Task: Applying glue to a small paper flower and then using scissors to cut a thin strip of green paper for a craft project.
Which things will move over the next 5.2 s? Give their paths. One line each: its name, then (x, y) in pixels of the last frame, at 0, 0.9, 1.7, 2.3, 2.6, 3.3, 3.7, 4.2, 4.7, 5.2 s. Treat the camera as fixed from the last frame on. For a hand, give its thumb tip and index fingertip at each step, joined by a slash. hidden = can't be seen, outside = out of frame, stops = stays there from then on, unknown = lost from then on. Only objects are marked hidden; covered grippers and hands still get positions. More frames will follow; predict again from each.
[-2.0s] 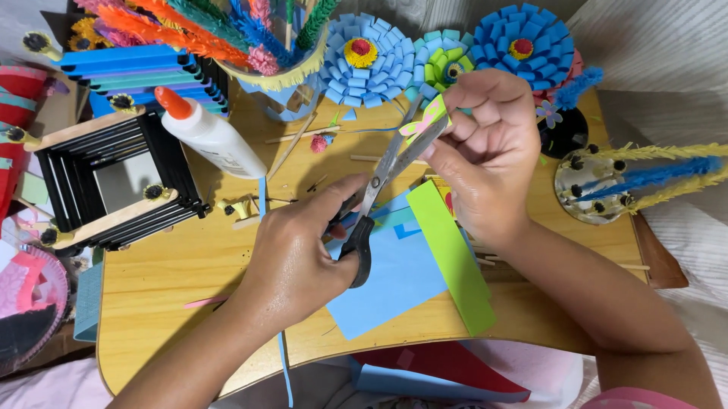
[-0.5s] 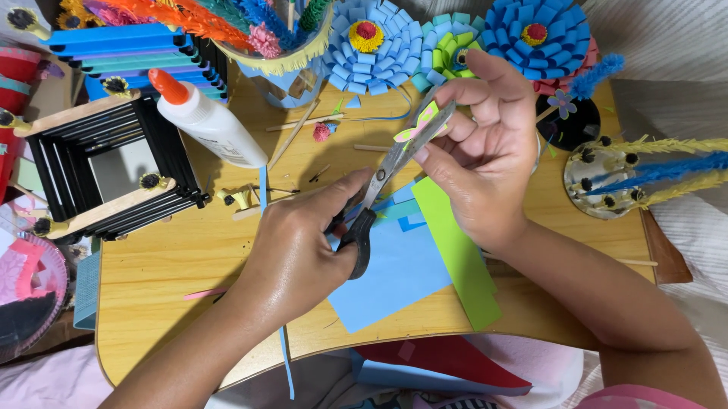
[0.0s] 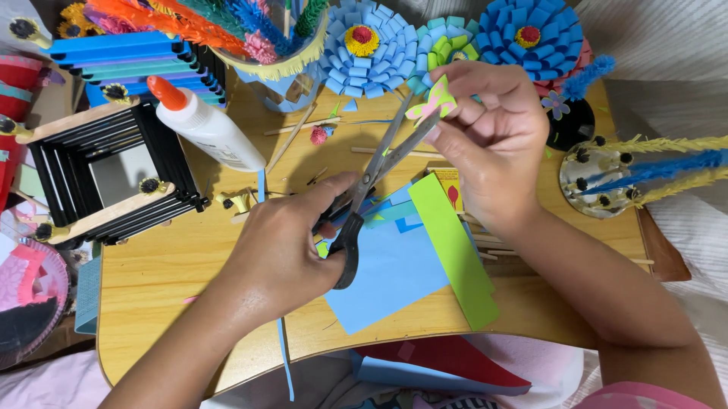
black-handled scissors: (365, 182) (364, 199) (366, 174) (369, 175) (368, 174) (367, 175) (348, 187) (348, 197) (350, 204) (365, 227)
small pink and green paper flower: (432, 106) (413, 140) (421, 110) (401, 133) (397, 137) (397, 135) (415, 114) (411, 131) (393, 164) (394, 203)
left hand: (327, 254)/(360, 179) (314, 263)/(351, 193) (338, 246)/(361, 169) (340, 250)/(361, 170) (339, 248)/(360, 168) (330, 246)/(360, 173) (299, 260)/(336, 183) (296, 266)/(335, 192) (294, 269)/(328, 188) (298, 276)/(344, 202)
right hand: (430, 122)/(459, 95) (436, 113)/(406, 133) (417, 135)/(430, 116) (401, 149)/(423, 134) (398, 154)/(422, 138) (399, 152)/(421, 137) (439, 114)/(426, 103) (425, 133)/(418, 121) (441, 138)/(394, 157) (411, 168)/(388, 203)

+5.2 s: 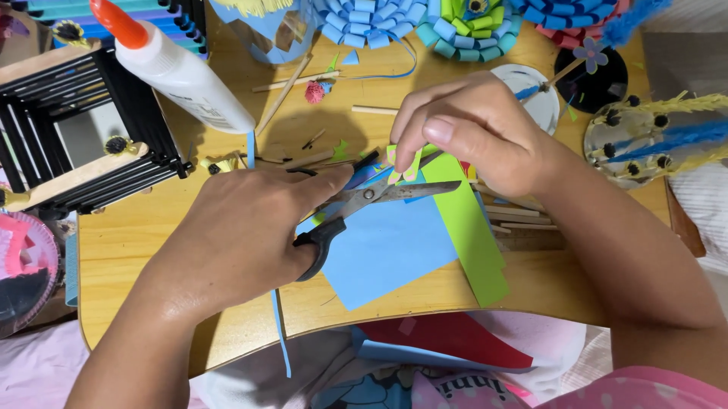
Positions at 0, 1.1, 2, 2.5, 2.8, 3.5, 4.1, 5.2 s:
black-handled scissors: (367, 195) (373, 204) (375, 205) (375, 204) (375, 204) (373, 202) (359, 173) (350, 153)
small pink and green paper flower: (403, 166) (398, 183) (395, 187) (395, 186) (395, 187) (394, 167) (410, 83) (386, 105)
left hand: (295, 248)/(344, 168) (300, 251)/(351, 177) (302, 251)/(354, 176) (300, 253)/(353, 175) (299, 251)/(352, 176) (297, 247)/(350, 175) (289, 236)/(330, 152) (285, 226)/(328, 138)
right hand: (425, 123)/(394, 167) (409, 159)/(393, 187) (403, 169)/(394, 191) (402, 169)/(394, 190) (400, 171)/(400, 192) (395, 156)/(391, 168) (418, 92)/(413, 74) (441, 95)/(395, 93)

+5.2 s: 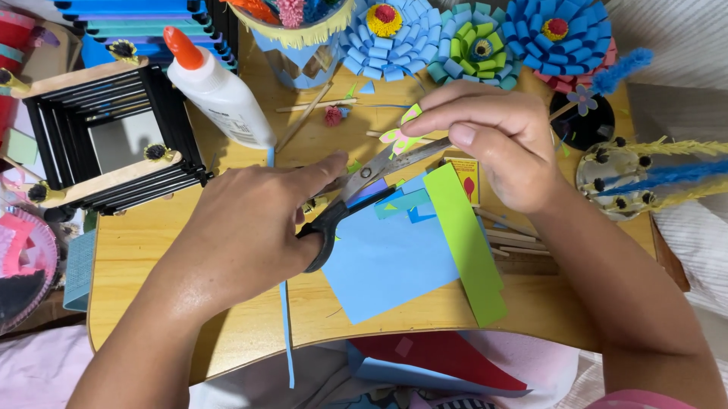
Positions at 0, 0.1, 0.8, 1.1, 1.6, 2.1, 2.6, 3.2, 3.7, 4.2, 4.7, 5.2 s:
small pink and green paper flower: (403, 133) (403, 133) (404, 129) (404, 129) (403, 129) (403, 131) (404, 129) (411, 137) (408, 130) (407, 127) (409, 121) (414, 117)
right hand: (454, 127)/(411, 123) (453, 127)/(411, 122) (455, 124)/(413, 119) (455, 124)/(412, 117) (455, 125)/(412, 118) (454, 120)/(411, 122) (458, 117)/(411, 119) (433, 149)/(414, 123) (425, 148)/(418, 121) (425, 140)/(419, 118) (422, 130)/(420, 114) (425, 133)/(456, 48)

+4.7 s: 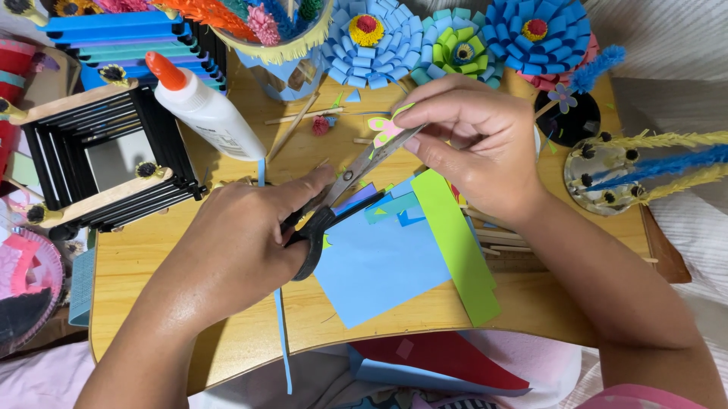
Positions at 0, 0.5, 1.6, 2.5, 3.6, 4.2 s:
black-handled scissors: (347, 176) (347, 175) (354, 174) (359, 184) (350, 169) (366, 167)
small pink and green paper flower: (388, 127) (393, 123) (393, 128) (400, 144) (424, 87) (414, 106)
left hand: (287, 244)/(335, 170) (291, 246)/(338, 170) (300, 243)/(345, 171) (298, 249)/(344, 175) (303, 241)/(337, 160) (325, 240)/(354, 156)
right hand: (401, 136)/(397, 120) (405, 139)/(428, 55) (405, 143)/(426, 54) (430, 120)/(410, 98) (429, 103)/(441, 83) (414, 121)/(426, 80)

